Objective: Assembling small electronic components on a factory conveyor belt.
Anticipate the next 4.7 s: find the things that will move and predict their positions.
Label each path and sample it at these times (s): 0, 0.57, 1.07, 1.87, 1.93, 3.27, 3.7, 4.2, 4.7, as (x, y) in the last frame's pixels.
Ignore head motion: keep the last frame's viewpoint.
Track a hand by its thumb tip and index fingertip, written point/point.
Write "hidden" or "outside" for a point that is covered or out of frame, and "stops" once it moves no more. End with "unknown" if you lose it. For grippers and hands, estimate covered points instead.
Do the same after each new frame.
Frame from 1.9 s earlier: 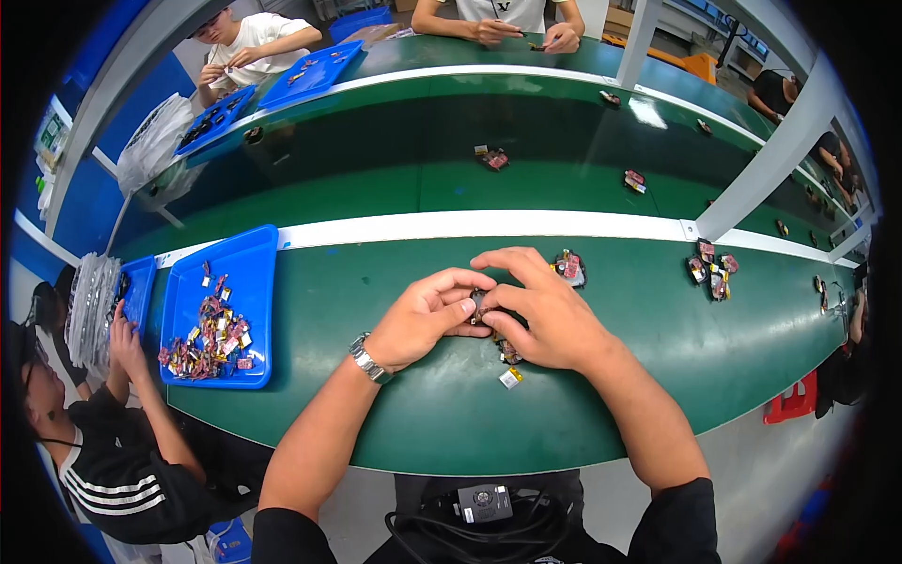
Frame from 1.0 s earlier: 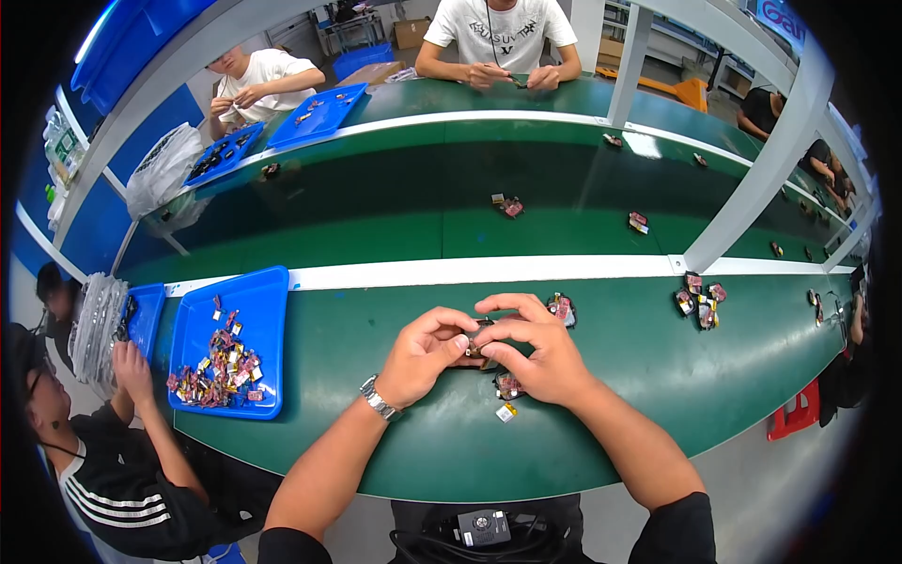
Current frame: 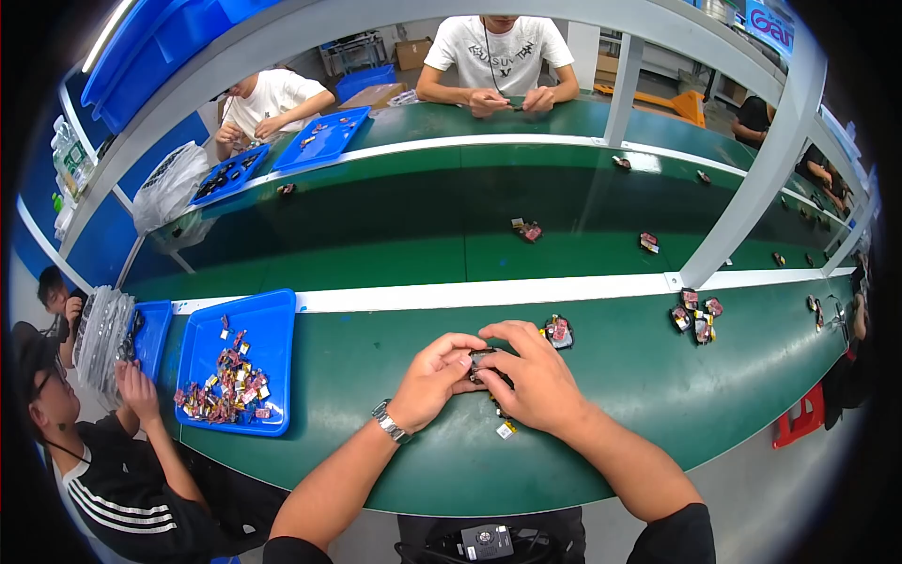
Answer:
black module with red circuit board and battery: (478, 365) (482, 361) (481, 356) (485, 354) (484, 356) (482, 360) (482, 361) (532, 295) (589, 256)
black module with red circuit board and battery: (528, 230) (528, 230) (528, 230) (528, 230) (528, 230) (528, 230) (528, 230) (528, 230) (635, 226)
left hand: (469, 359)/(481, 345) (463, 355)/(478, 343) (461, 355)/(475, 344) (459, 354)/(472, 341) (460, 353)/(472, 340) (468, 354)/(472, 343) (470, 361)/(473, 345) (467, 357)/(464, 326) (469, 363)/(474, 349)
right hand: (488, 376)/(490, 366) (485, 372)/(483, 358) (484, 373)/(477, 357) (485, 374)/(477, 358) (487, 373)/(479, 356) (483, 360)/(486, 343) (485, 359)/(486, 345) (539, 288)/(543, 280) (611, 239)/(631, 222)

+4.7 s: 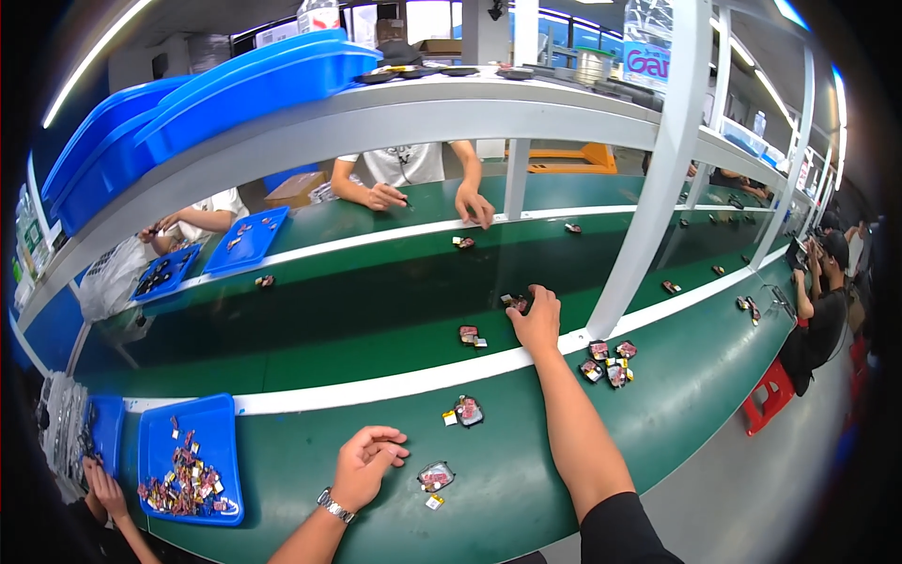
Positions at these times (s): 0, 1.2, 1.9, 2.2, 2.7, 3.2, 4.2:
black module with red circuit board and battery: (519, 303) (294, 474) (316, 468) (297, 479) (305, 481) (350, 465) (343, 457)
left hand: (393, 448)/(396, 435) (385, 420)/(402, 406) (411, 430)/(419, 412) (406, 445)/(415, 417) (403, 446)/(415, 421) (393, 440)/(404, 421) (392, 437)/(401, 421)
right hand: (515, 310)/(533, 290) (413, 436)/(391, 409) (428, 444)/(419, 433) (419, 443)/(418, 434) (420, 450)/(417, 440) (410, 450)/(403, 440) (408, 447)/(400, 436)

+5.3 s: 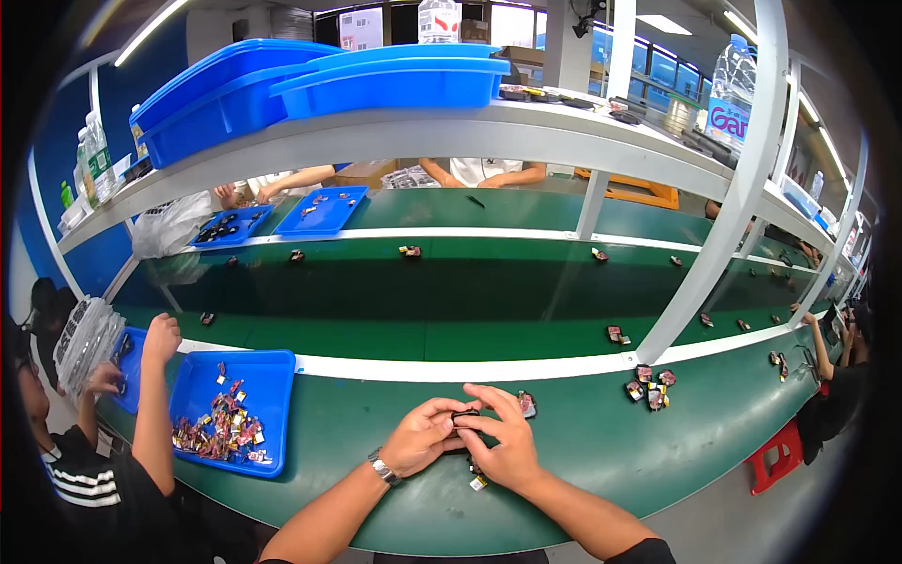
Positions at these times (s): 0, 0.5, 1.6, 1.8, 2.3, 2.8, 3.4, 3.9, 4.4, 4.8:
black module with red circuit board and battery: (464, 419) (458, 418) (463, 419) (462, 419) (465, 419) (467, 419) (526, 341) (520, 335) (550, 353) (550, 353)
left hand: (449, 419)/(462, 407) (449, 416)/(460, 402) (455, 417)/(463, 405) (454, 417)/(462, 405) (454, 418)/(459, 407) (456, 420)/(460, 403) outside (145, 414)/(155, 418) (342, 542)/(342, 543) (369, 556)/(376, 561)
right hand: (466, 433)/(460, 420) (469, 424)/(466, 413) (470, 424)/(470, 413) (472, 426)/(468, 414) (468, 419)/(466, 405) (468, 418)/(468, 406) (538, 332)/(543, 327) (555, 359)/(554, 345) (549, 366)/(552, 350) (518, 420)/(539, 391)

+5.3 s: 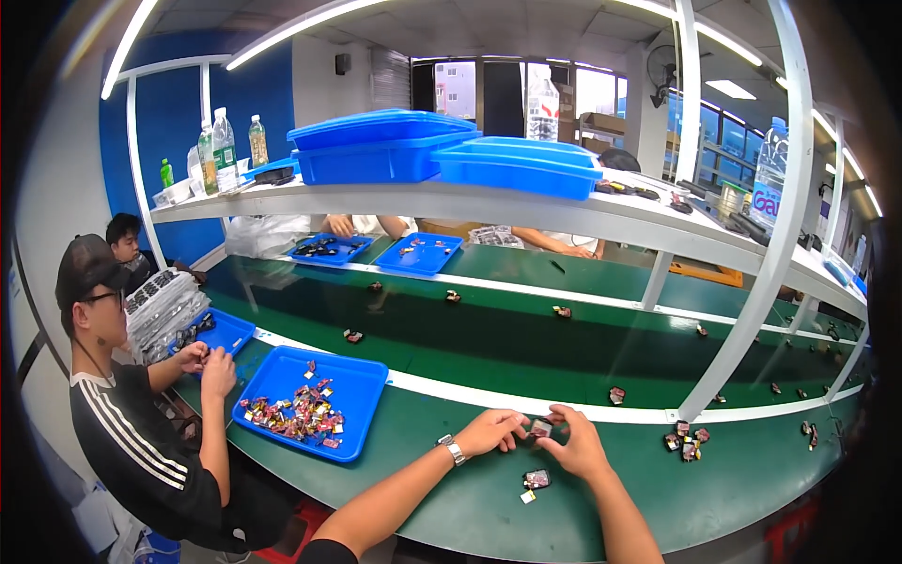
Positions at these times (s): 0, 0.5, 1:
black module with red circuit board and battery: (540, 430) (512, 443) (517, 443)
left hand: (518, 417)/(524, 428) (510, 430)/(524, 433) (511, 438)/(521, 429)
right hand: (540, 443)/(553, 409) (525, 454)/(521, 420) (520, 456)/(522, 446)

